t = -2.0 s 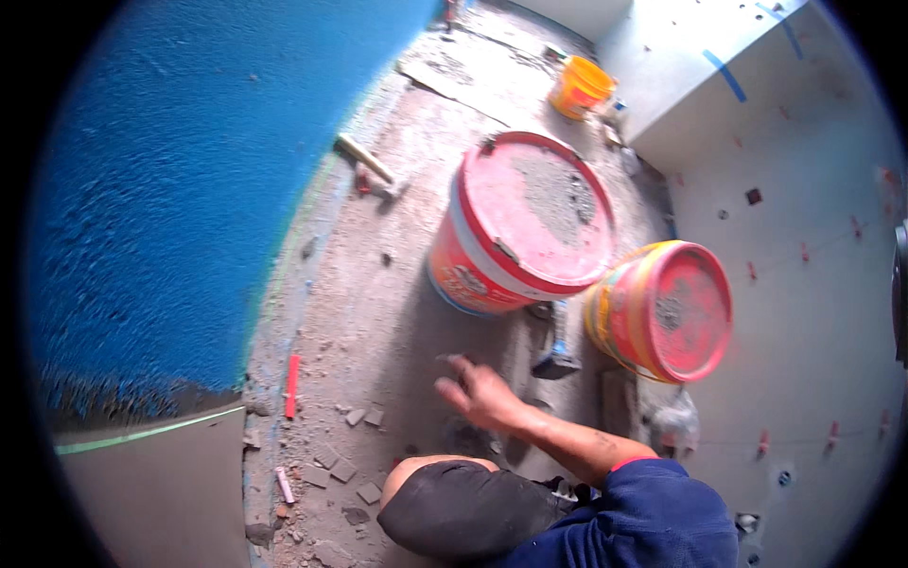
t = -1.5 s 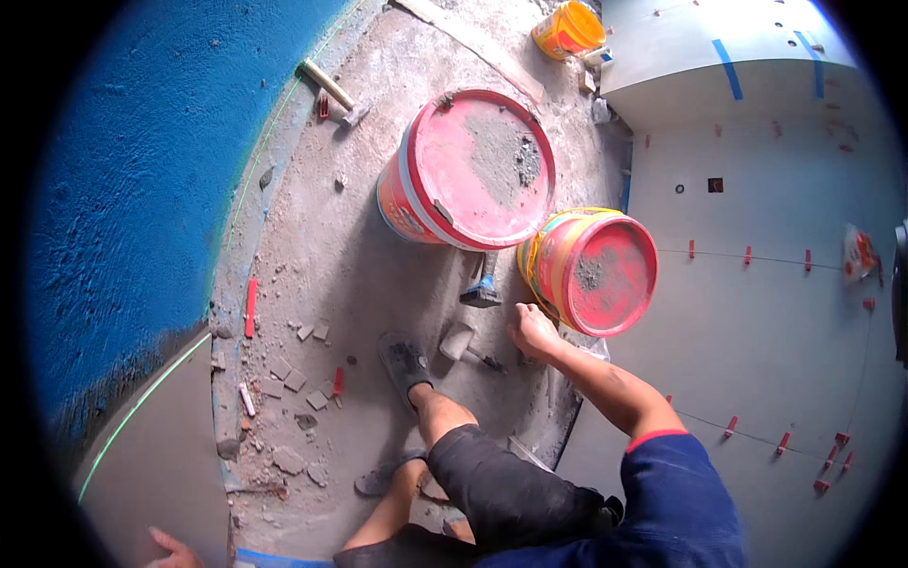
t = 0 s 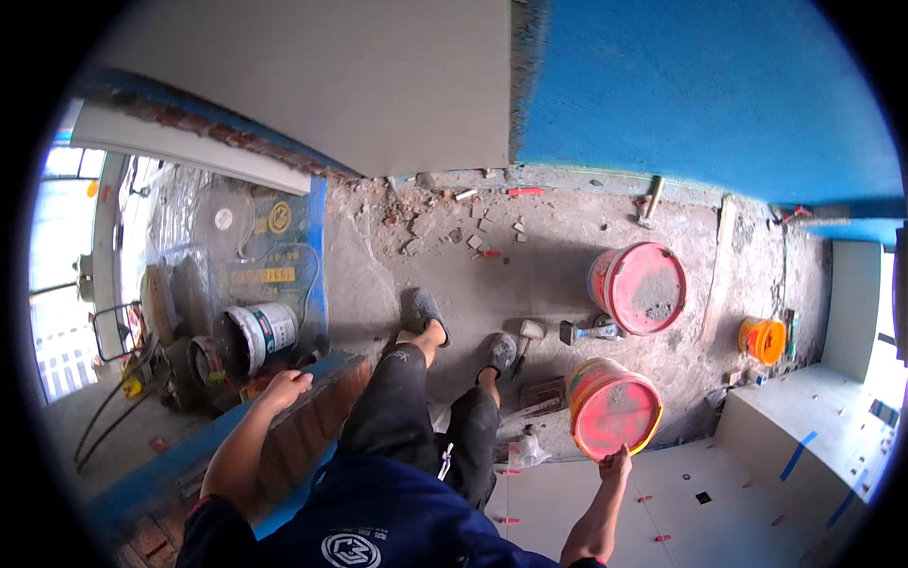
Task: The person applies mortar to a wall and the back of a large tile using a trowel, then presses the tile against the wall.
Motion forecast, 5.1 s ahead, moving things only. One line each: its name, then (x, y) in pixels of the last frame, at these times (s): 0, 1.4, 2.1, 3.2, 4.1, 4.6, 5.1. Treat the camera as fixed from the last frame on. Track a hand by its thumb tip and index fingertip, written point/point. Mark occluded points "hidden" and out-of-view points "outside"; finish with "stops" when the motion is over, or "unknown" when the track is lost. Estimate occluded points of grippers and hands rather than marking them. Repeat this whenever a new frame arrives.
yellow-orange bucket with red lid: (614, 409) (482, 282) (459, 287) (460, 278) stops
green-handled trowel: hidden (197, 375) (206, 368) (210, 329) (246, 292) (250, 168) (93, 134)
left hand: (310, 378)/(307, 390) (346, 423)/(360, 431) (217, 377)/(214, 388) (236, 312)/(227, 310) (308, 335)/(313, 335) (193, 229)/(200, 233) unknown
right hand: (627, 438)/(621, 445) (556, 286)/(557, 296) (373, 272)/(377, 261) (237, 322)/(247, 312) (281, 274)/(279, 270) (302, 226)/(320, 206) (139, 176)/(152, 159)

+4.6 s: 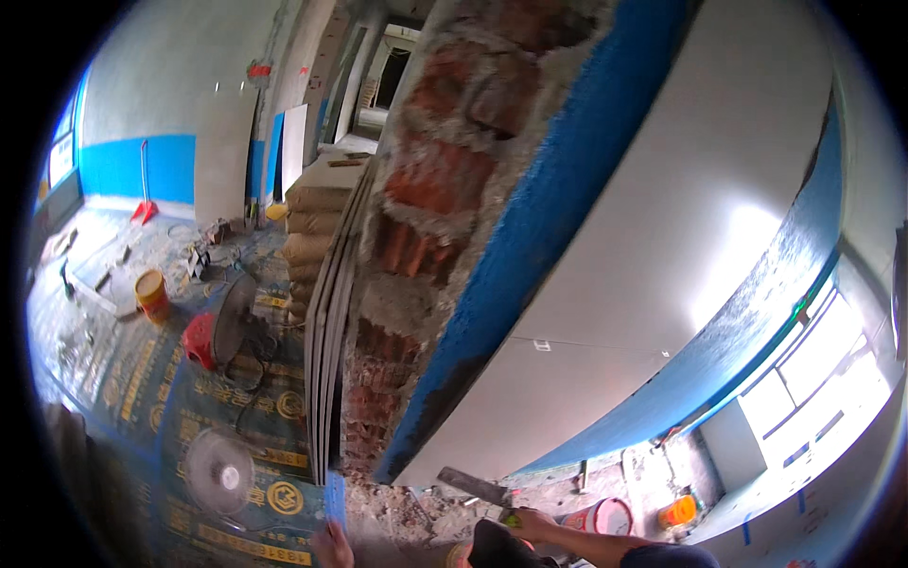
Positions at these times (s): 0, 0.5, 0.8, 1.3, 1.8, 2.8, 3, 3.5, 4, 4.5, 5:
green-handled trowel: (484, 493) (505, 415) (484, 336) (491, 356) (650, 67) (554, 295) (545, 304) (556, 284) (561, 306) (687, 14) (746, 149)
left hand: (333, 522)/(334, 526) (522, 57)/(519, 5) (532, 63)/(534, 10) (511, 58)/(512, 6) (508, 62)/(502, 9) (521, 59)/(523, 9) (521, 59)/(526, 9) (513, 58)/(513, 5) (508, 71)/(507, 13) (501, 74)/(498, 17) outside
right hand: (507, 533)/(509, 520) (485, 485)/(490, 472) (452, 406)/(456, 404) (461, 419)/(462, 419) (643, 119)/(634, 132) (527, 357)/(523, 359) (524, 362)/(519, 362) (529, 354)/(528, 355) (539, 366)/(534, 365) (703, 56)/(688, 70) (706, 240)/(682, 230)

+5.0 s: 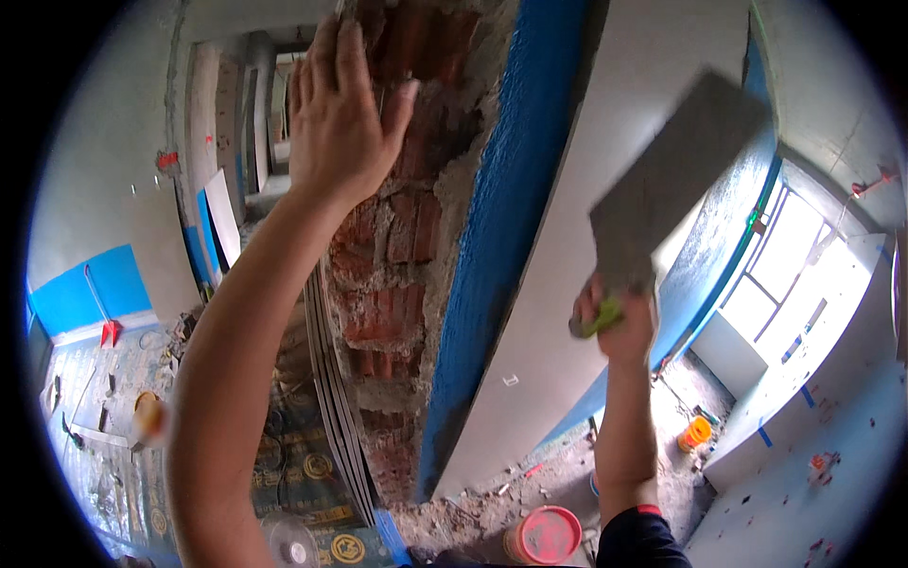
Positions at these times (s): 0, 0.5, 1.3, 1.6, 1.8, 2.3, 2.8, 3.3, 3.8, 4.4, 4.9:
green-handled trowel: (660, 199) (552, 294) (591, 209) (625, 38) outside outside (665, 268) (592, 241) (600, 190) (571, 257) (634, 235)
left hand: (404, 83)/(372, 20) (406, 87)/(369, 19) (412, 97)/(377, 25) (416, 105)/(376, 36) (411, 106)/(369, 31) (411, 102)/(369, 29) (423, 95)/(382, 27) (418, 95)/(376, 27) (418, 102)/(375, 27) (425, 91)/(381, 20) (422, 101)/(377, 32)
right hand: (626, 291)/(604, 278) (538, 344)/(528, 346) (588, 285)/(578, 279) (625, 61)/(621, 75) outside/(617, 11) (637, 11)/(643, 28) (605, 327)/(594, 326) (572, 306)/(572, 311) (579, 253)/(578, 259) (556, 314)/(553, 319) (599, 326)/(598, 318)

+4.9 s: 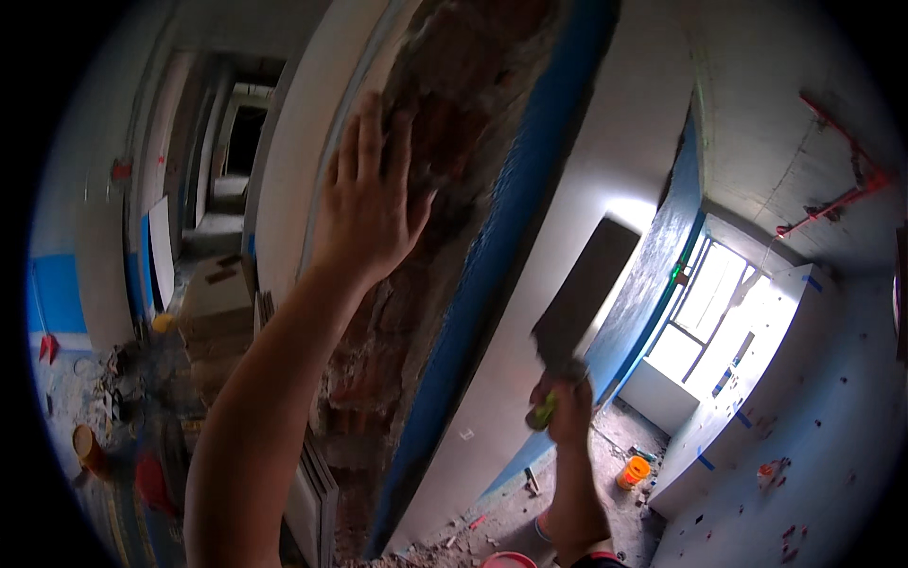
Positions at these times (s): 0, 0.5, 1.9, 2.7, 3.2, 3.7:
green-handled trowel: (579, 305) (590, 259) (614, 32) outside (709, 134) (725, 232)
right hand: (552, 380)/(550, 374) (570, 359)/(571, 328) (552, 21)/(546, 38) outside (713, 194)/(683, 174) (732, 342)/(701, 316)

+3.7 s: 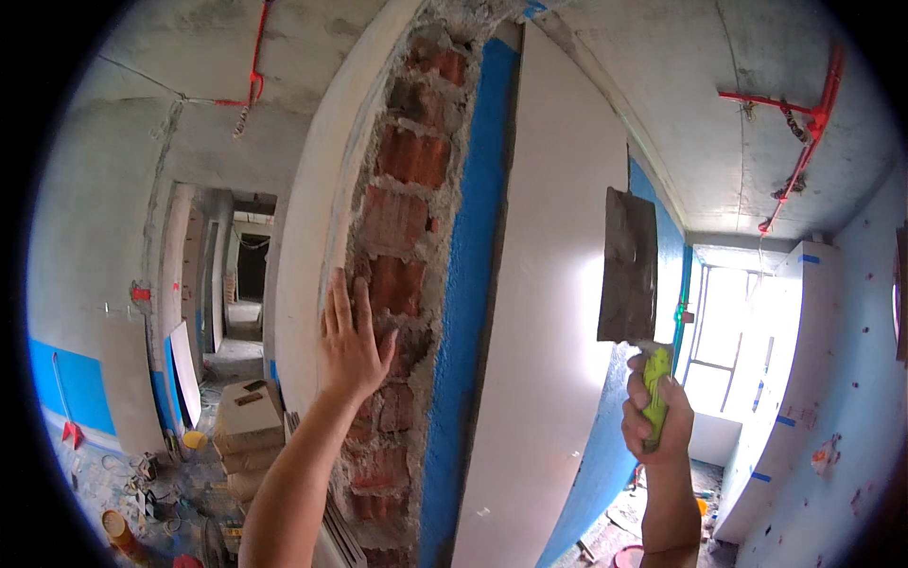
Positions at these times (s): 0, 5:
green-handled trowel: (633, 288) outside
right hand: (664, 378)/(631, 365) outside

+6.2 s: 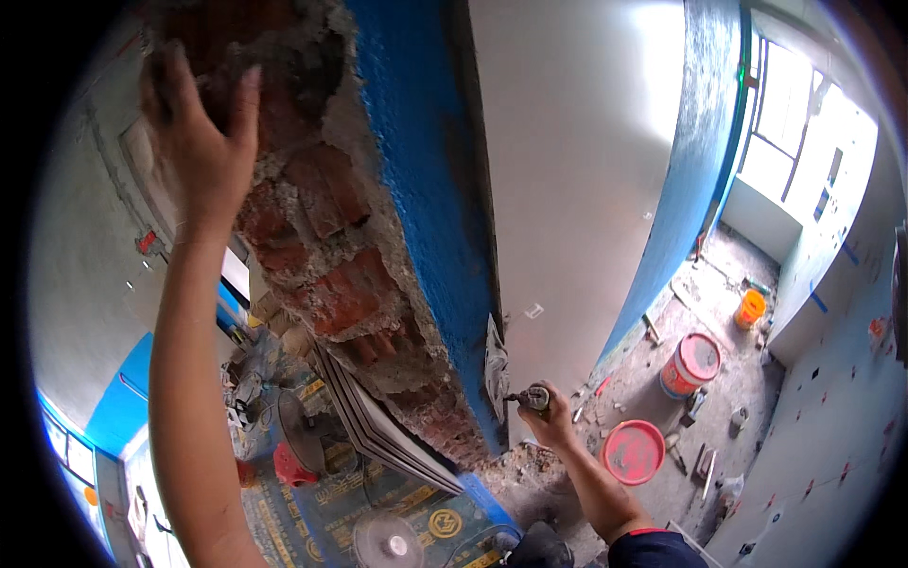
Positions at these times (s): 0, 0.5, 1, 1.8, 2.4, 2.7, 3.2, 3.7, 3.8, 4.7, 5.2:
green-handled trowel: (501, 372) (465, 271) (466, 270) (463, 262) (525, 341) outside hidden hidden hidden hidden hidden
left hand: (262, 81)/(186, 43) (257, 82)/(181, 46) (251, 81)/(180, 47) (256, 79)/(181, 43) (258, 77)/(184, 40) (254, 97)/(176, 62) (269, 89)/(178, 49) (279, 100)/(184, 56) (278, 101)/(185, 57) (279, 96)/(190, 55) (280, 99)/(193, 56)
right hand: (526, 409)/(529, 393) (502, 324)/(509, 312) (505, 329)/(518, 316) (495, 329)/(509, 320) (528, 391)/(544, 381) (638, 154)/(641, 122) unknown

